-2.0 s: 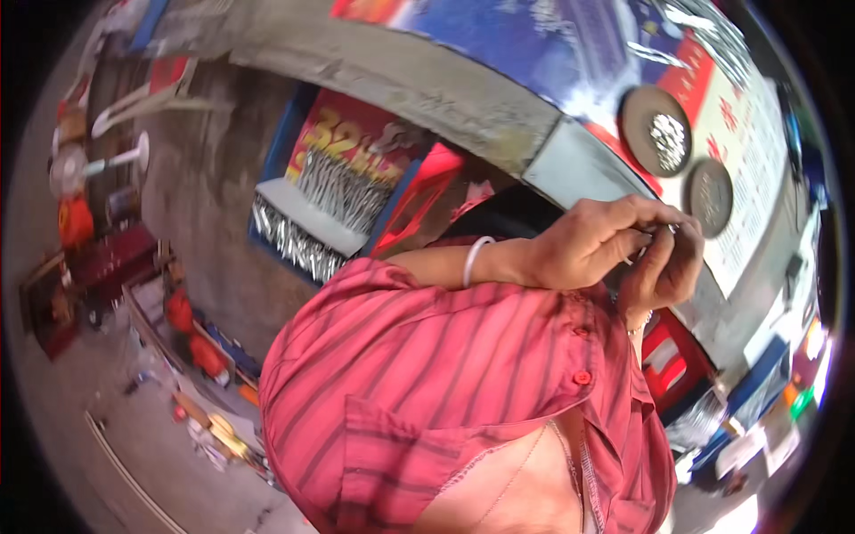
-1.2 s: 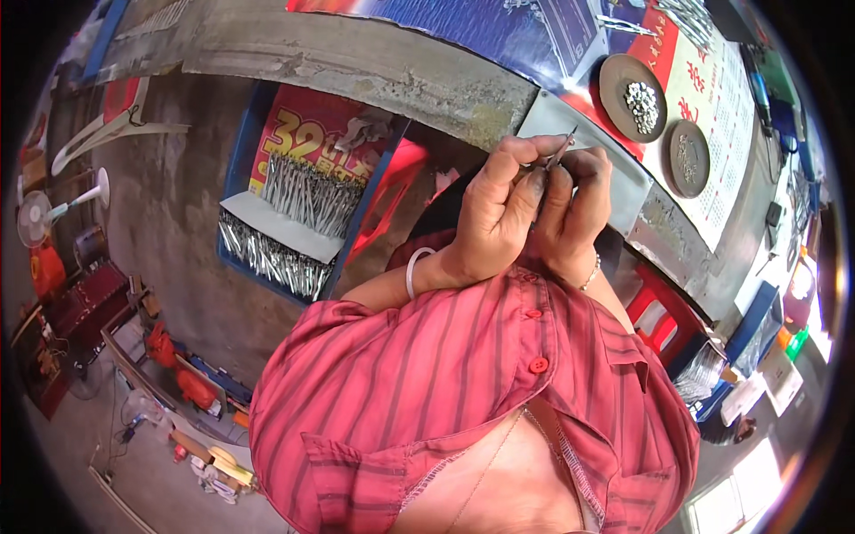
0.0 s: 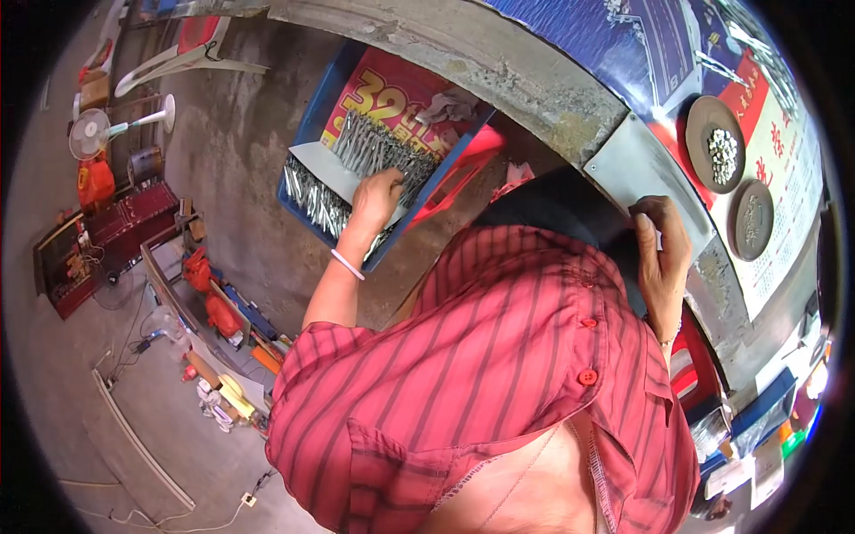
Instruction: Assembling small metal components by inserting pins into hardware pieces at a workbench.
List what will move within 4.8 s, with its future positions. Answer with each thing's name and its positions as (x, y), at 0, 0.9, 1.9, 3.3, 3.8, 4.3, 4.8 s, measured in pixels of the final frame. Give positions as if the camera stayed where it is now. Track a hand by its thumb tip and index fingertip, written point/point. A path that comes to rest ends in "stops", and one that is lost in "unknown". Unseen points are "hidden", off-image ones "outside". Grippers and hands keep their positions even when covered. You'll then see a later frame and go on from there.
slim metal compass-like piece: hidden hidden hidden (686, 218) (690, 209) (708, 246) (734, 280)
left hand: (399, 186)/(399, 177) (722, 76)/(715, 58) (731, 55)/(724, 42) (686, 222)/(690, 217) (689, 217)/(692, 208) (705, 257)/(713, 251) (718, 276)/(732, 269)
right hand: (640, 216)/(643, 215) (713, 269)/(717, 266) (727, 262)/(730, 262) (742, 218)/(751, 218) (756, 217)/(762, 214) (766, 258)/(770, 250) (755, 282)/(757, 262)

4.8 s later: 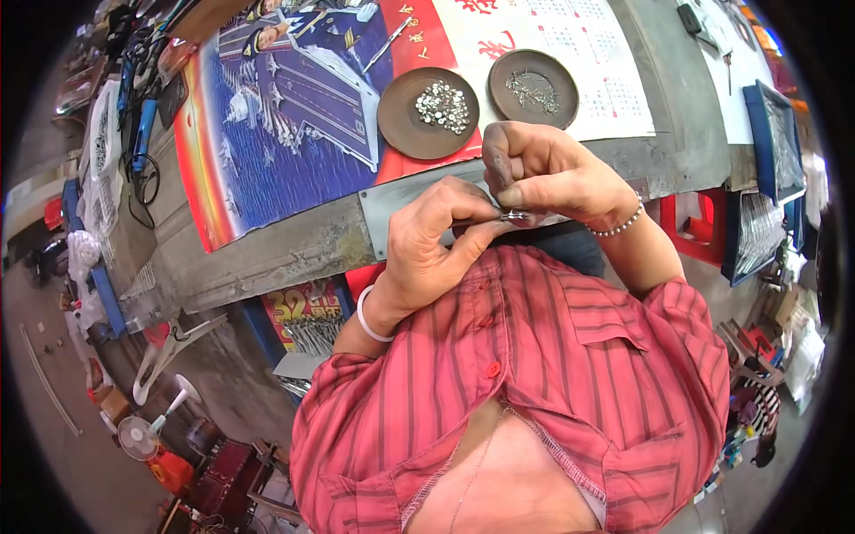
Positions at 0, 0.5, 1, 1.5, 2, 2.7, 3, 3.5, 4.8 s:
slim metal compass-like piece: (500, 218) (490, 215) (481, 213) (428, 190) (421, 196) (445, 187) (444, 186) (451, 196) (454, 209)
left hand: (499, 224)/(491, 212) (495, 245)/(489, 229) (469, 221)/(468, 209) (427, 200)/(426, 183) (426, 205)/(428, 194) (444, 205)/(448, 174) (443, 208)/(447, 175) (450, 220)/(444, 189) (463, 224)/(456, 203)
right hand: (508, 198)/(502, 173) (534, 252)/(502, 226) (501, 232)/(509, 210) (489, 147)/(480, 130) (475, 151)/(474, 145) (458, 196)/(458, 183) (458, 193)/(458, 183) (457, 193)/(458, 179) (471, 159)/(505, 100)

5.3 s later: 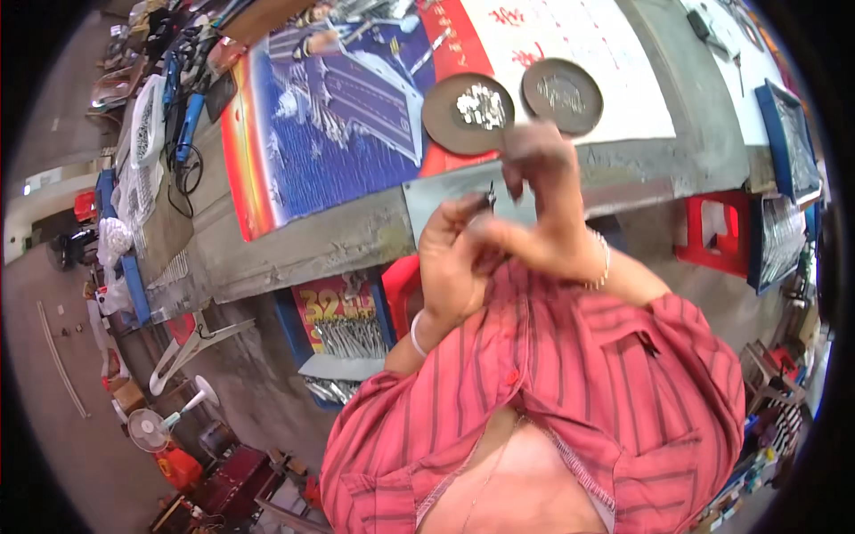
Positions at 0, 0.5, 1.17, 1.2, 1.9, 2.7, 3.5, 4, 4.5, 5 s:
slim metal compass-like piece: (486, 203) (479, 199) (511, 176) (510, 177) (528, 172) (510, 188) (499, 186) (488, 184) (491, 179) (476, 173)
left hand: (482, 225)/(476, 204) (478, 209)/(482, 193) (496, 190)/(509, 179) (494, 190)/(507, 180) (506, 184)/(522, 176) (499, 210)/(506, 173) (495, 208)/(491, 176) (486, 210)/(481, 180) (485, 200)/(474, 169) (475, 202)/(465, 165)
right hand: (481, 187)/(517, 122) (584, 169)/(593, 164) (578, 175)/(587, 174) (578, 174)/(587, 174) (573, 175)/(583, 175) (513, 200)/(521, 192) (501, 166)/(502, 178) (490, 174)/(498, 182) (490, 184)/(499, 174) (480, 192)/(483, 178)

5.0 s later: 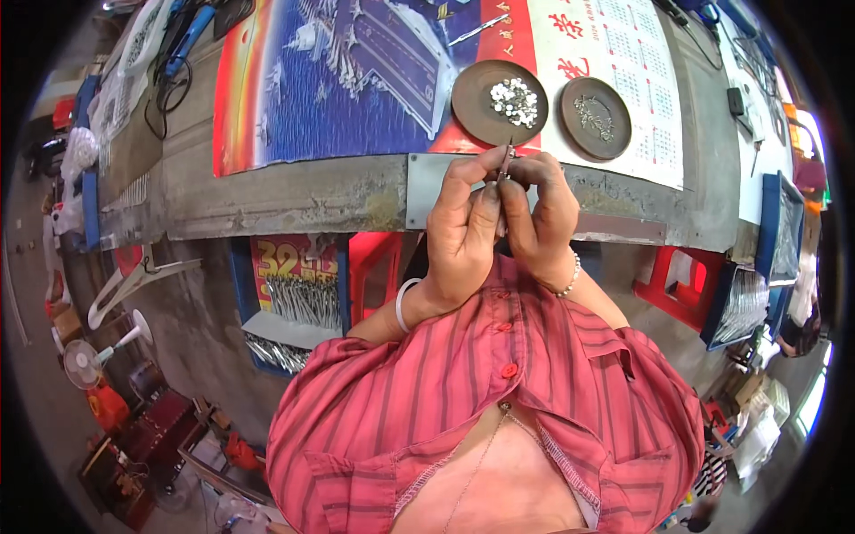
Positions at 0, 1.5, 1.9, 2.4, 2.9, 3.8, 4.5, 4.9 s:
slim metal compass-like piece: (505, 163) (264, 288) hidden hidden hidden hidden hidden hidden
slim metal compass-like piece: (478, 29) (478, 29) (478, 29) (489, 23) (435, 19) (507, 195) (521, 193) (537, 186)
left hand: (495, 192)/(495, 151) (259, 286)/(257, 283) (263, 284)/(262, 281) (482, 36)/(473, 17) (438, 26)/(436, 27) (511, 202)/(515, 193) (529, 201)/(531, 192) (544, 192)/(545, 182)
right hand: (502, 184)/(510, 170) (408, 230)/(417, 217) (444, 230)/(450, 218) (521, 228)/(532, 217) (607, 160)/(618, 158) (606, 135)/(614, 126) (616, 117)/(621, 114) (615, 109)/(612, 108)

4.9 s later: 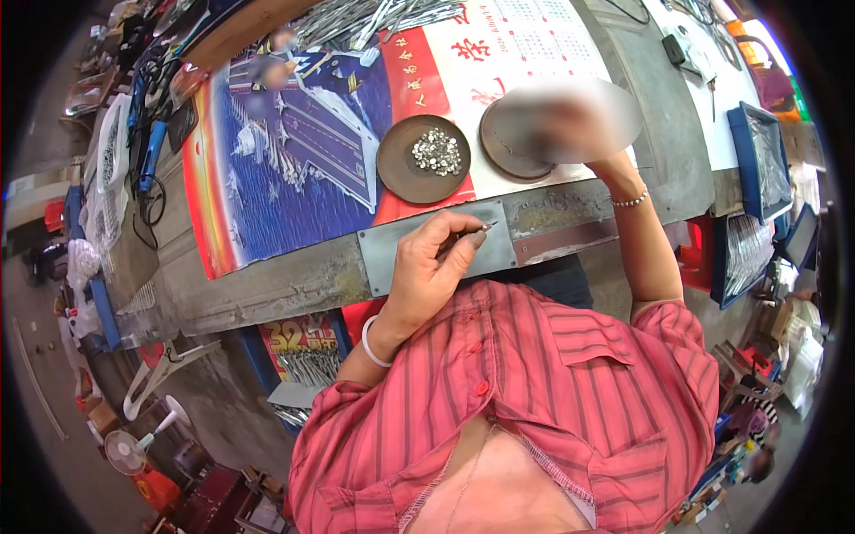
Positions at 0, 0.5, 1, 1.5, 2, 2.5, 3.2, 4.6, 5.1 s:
slim metal compass-like piece: (470, 234) (485, 250) (492, 269) (487, 280) (411, 226) (409, 231) (430, 219) (456, 244) (435, 253)
left hand: (476, 240)/(476, 228) (483, 252)/(483, 240) (486, 275)/(477, 263) (477, 287)/(468, 272) (411, 237)/(412, 220) (412, 240)/(412, 223) (429, 237)/(433, 207) (453, 266)/(448, 237) (435, 275)/(429, 253)
right hand: (538, 121)/(537, 120) (520, 183)/(507, 180) (499, 252)/(485, 234) (485, 276)/(477, 264) (477, 179)/(469, 160) (457, 192)/(454, 182) (445, 231)/(450, 219) (475, 185)/(469, 195) (450, 220)/(486, 157)

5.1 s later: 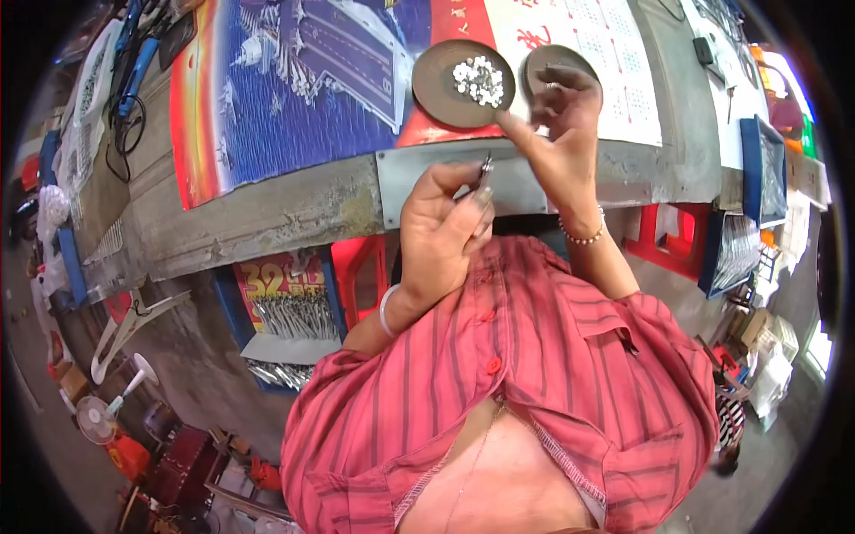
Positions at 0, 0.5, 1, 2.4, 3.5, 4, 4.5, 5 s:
slim metal compass-like piece: (482, 175) (478, 178) (497, 163) (499, 159) (502, 182) (508, 173) (505, 165) (488, 156)
left hand: (478, 200)/(475, 174) (471, 202)/(468, 178) (486, 172)/(498, 158) (495, 179)/(501, 147) (483, 181)/(508, 165) (502, 192)/(506, 172) (499, 187)/(500, 154) (489, 181)/(479, 137)
right hand: (499, 143)/(551, 85) (472, 166)/(519, 98) (569, 169)/(574, 166) (511, 184)/(516, 172) (531, 141)/(520, 150) (500, 170)/(519, 171) (503, 158)/(513, 160) (496, 172)/(502, 161)

